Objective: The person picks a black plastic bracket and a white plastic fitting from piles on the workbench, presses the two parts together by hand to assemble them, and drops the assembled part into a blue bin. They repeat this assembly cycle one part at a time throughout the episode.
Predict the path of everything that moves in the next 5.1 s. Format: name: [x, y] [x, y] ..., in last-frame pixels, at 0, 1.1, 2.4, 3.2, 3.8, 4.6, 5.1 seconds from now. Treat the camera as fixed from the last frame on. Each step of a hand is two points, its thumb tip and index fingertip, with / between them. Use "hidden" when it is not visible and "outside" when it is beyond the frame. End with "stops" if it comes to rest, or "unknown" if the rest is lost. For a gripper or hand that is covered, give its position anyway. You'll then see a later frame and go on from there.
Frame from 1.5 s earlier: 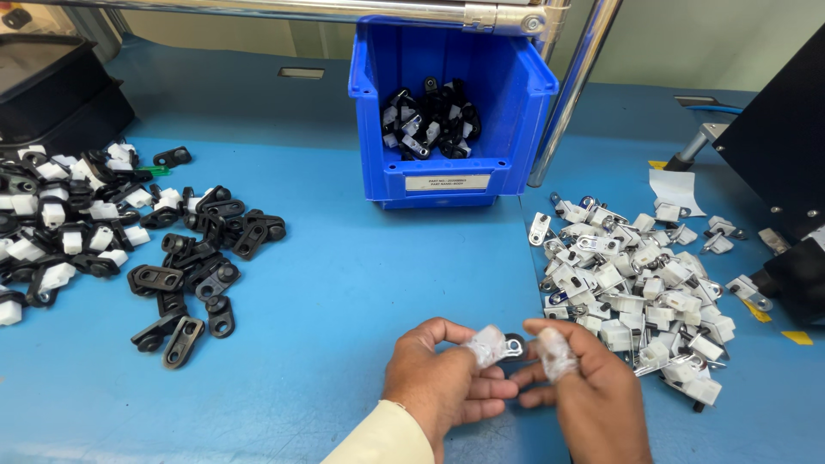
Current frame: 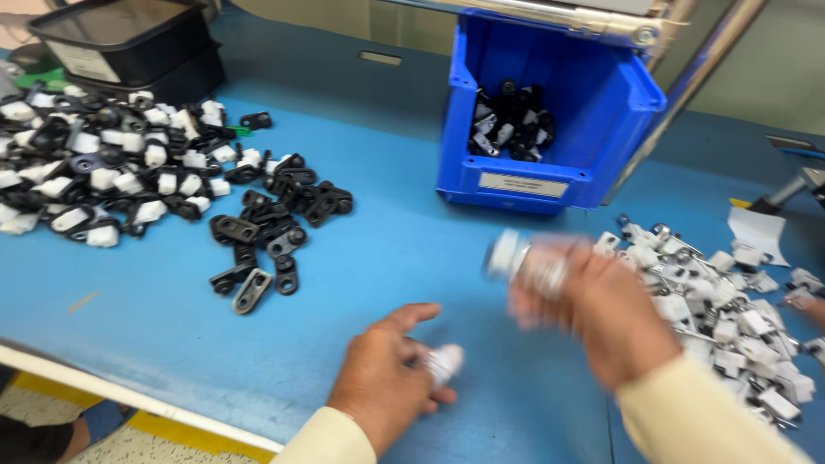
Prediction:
black plastic bracket: hidden [307, 178] [519, 349] [523, 333] [531, 332] [539, 350] [542, 350]
left hand: [449, 361]/[442, 319] [300, 188]/[304, 172] [508, 336]/[503, 346] [512, 339]/[507, 329] [522, 346]/[520, 326] [518, 337]/[511, 335] [512, 336]/[512, 334]
right hand: [539, 263]/[529, 254] [607, 311]/[616, 284] [540, 352]/[544, 323] [536, 350]/[534, 315] [558, 334]/[544, 317] [548, 342]/[546, 315] [555, 343]/[540, 319]

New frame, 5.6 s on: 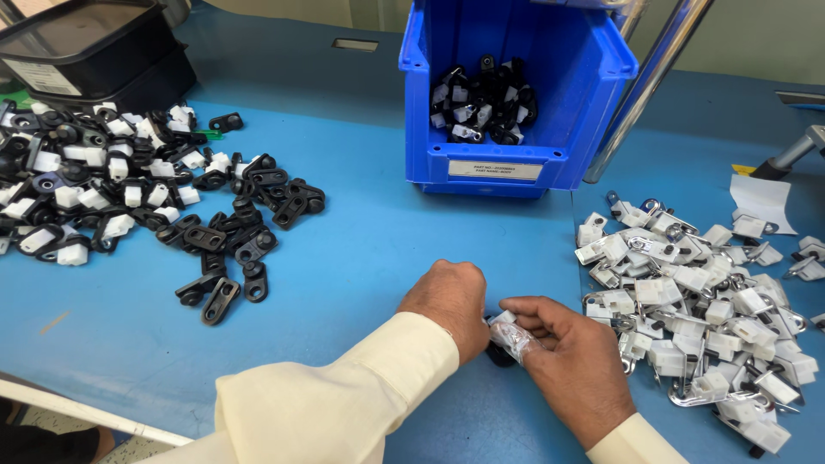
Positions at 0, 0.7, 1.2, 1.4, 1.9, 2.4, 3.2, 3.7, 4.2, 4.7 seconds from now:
black plastic bracket: [498, 348] [498, 344] [499, 342] [499, 341] [497, 338] [499, 341] [493, 326] [490, 318] [486, 326] [476, 334]
white fitting with metal tab: [503, 322] [502, 329] [510, 321] [507, 321] [508, 321] [506, 322] [506, 314] [505, 314] [502, 322] [484, 333]
left hand: [478, 329]/[470, 318] [482, 325]/[472, 328] [484, 335]/[483, 325] [480, 334]/[487, 310] [483, 341]/[476, 322] [480, 343]/[474, 339] [495, 332]/[477, 326] [501, 340]/[482, 329] [496, 360]/[477, 341] [485, 357]/[474, 318]
right hand: [509, 338]/[507, 301] [509, 341]/[495, 312] [512, 331]/[509, 307] [517, 330]/[511, 311] [525, 327]/[511, 310] [520, 327]/[510, 311] [518, 318]/[509, 303] [519, 308]/[505, 303] [510, 314]/[506, 315] [524, 345]/[511, 352]

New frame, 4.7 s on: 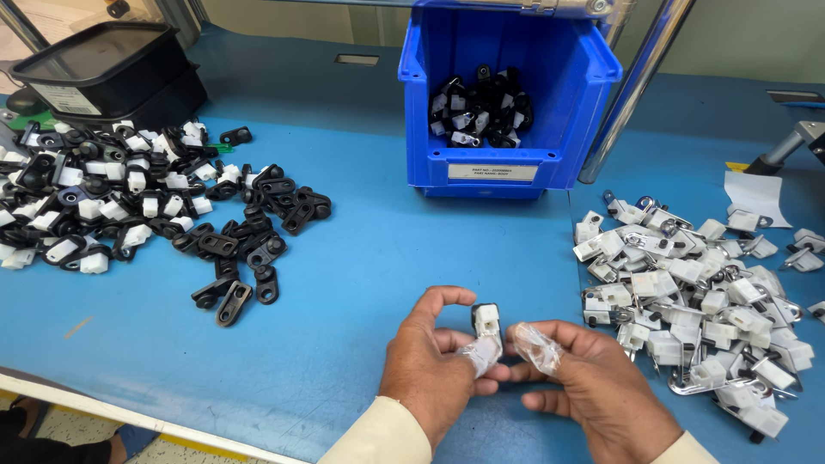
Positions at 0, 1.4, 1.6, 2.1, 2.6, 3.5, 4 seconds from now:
black plastic bracket: [480, 322] [504, 367] [507, 362] [502, 349] [506, 337] [527, 355] [511, 336]
white fitting with metal tab: [487, 321] [514, 363] [519, 362] [514, 347] [515, 335] [521, 344] [530, 339]
left hand: [489, 342]/[477, 307] [505, 392]/[510, 349] [502, 393]/[512, 348] [504, 379]/[504, 335] [508, 363]/[509, 324] [522, 343]/[523, 334] [523, 341]/[528, 324]
right hand: [526, 333]/[514, 341] [536, 362]/[522, 371] [543, 362]/[529, 371] [541, 375]/[531, 373] [549, 365]/[531, 360] [557, 338]/[535, 352] [563, 331]/[552, 335]

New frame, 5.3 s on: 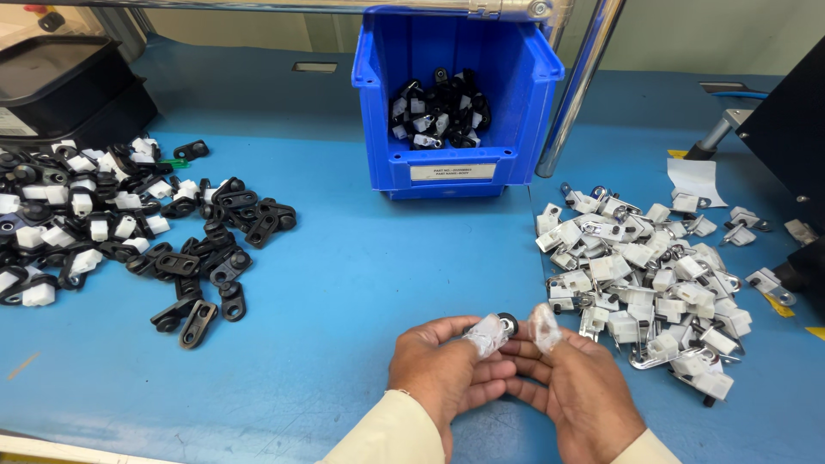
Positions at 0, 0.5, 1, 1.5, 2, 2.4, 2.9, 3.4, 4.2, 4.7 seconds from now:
black plastic bracket: [503, 326] [506, 327] [507, 337] [500, 334] [506, 330] [511, 342] [497, 334] [480, 325] hidden hidden
white fitting with metal tab: [492, 329] [495, 334] [493, 339] [488, 330] [495, 329] [502, 334] [497, 338] [473, 329] hidden hidden
left hand: [492, 323]/[493, 331] [488, 336]/[494, 331] [485, 344]/[506, 348] [483, 327]/[497, 341] [485, 332]/[491, 333] [493, 329]/[506, 344] [477, 363]/[487, 333] [468, 347]/[466, 331] [316, 317]/[326, 302] [215, 224]/[190, 219]
right hand: [539, 310]/[514, 336] [523, 341]/[508, 342] [525, 349]/[511, 347] [519, 350]/[511, 347] [518, 362]/[510, 353] [541, 340]/[524, 337] [534, 340]/[516, 335] [513, 321]/[494, 324] [494, 303]/[485, 289] [484, 367]/[477, 354]

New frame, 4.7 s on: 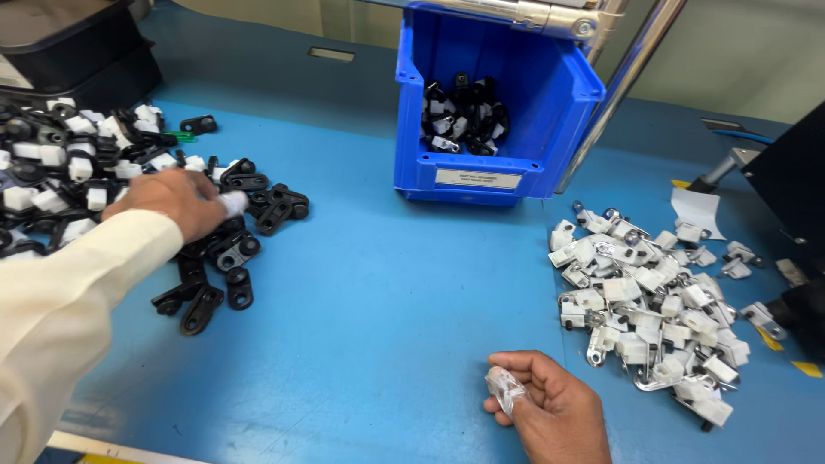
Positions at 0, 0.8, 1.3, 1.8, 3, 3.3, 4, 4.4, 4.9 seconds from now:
black plastic bracket: hidden [419, 319] [420, 347] [413, 347] [452, 355] [479, 351] [473, 333] [471, 333] [480, 347]
white fitting with metal tab: hidden hidden hidden [542, 296] [497, 325] [494, 341] [486, 336] [479, 341] [484, 332]
left hand: [231, 208]/[203, 200] [412, 332]/[418, 308] [409, 351]/[415, 329] [389, 355]/[415, 326] [439, 349]/[430, 342] [464, 341]/[459, 344] [473, 346]/[455, 349] [464, 345]/[456, 341] [467, 342]/[468, 318]
right hand: [500, 379]/[492, 365] [581, 316]/[557, 287] [589, 309]/[595, 278] [551, 305]/[543, 272] [503, 337]/[500, 305] [500, 354]/[501, 317] [487, 348]/[493, 313] [492, 360]/[482, 327] [492, 344]/[489, 312]

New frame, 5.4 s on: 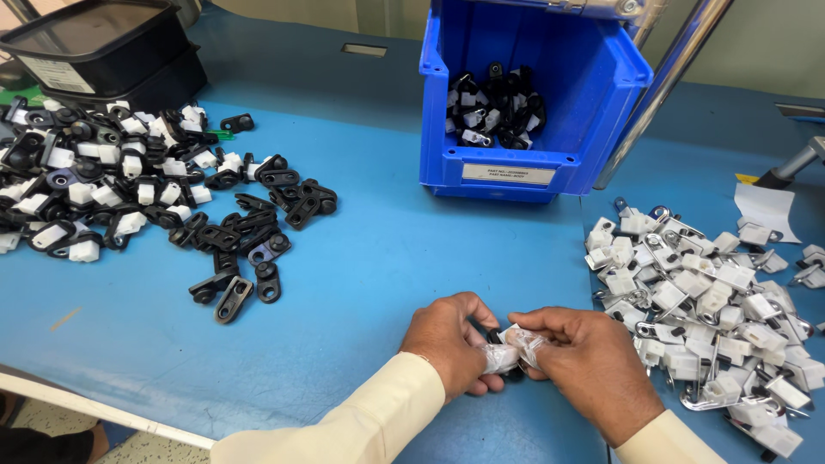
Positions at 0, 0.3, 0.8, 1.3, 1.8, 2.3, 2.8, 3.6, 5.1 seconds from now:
black plastic bracket: [505, 356] [501, 346] [505, 353] [509, 360] [494, 334] [480, 325] [499, 335] [495, 322] [501, 331]
white fitting with metal tab: [513, 338] [510, 337] [511, 335] [513, 331] [511, 330] [489, 321] [507, 332] [506, 320] [503, 325]
left hand: [483, 356]/[494, 329] [492, 362]/[482, 357] [494, 351]/[482, 347] [488, 362]/[483, 353] [495, 373]/[487, 358] [477, 349]/[482, 308] [497, 362]/[505, 318] [491, 341]/[491, 306] [503, 324]/[505, 316]
right hand: [534, 346]/[516, 322] [524, 343]/[516, 320] [514, 343]/[510, 315] [526, 328]/[508, 322] [524, 326]/[512, 323] [535, 317]/[521, 319] [528, 340]/[518, 344] [531, 346]/[516, 348] [544, 335]/[521, 347]

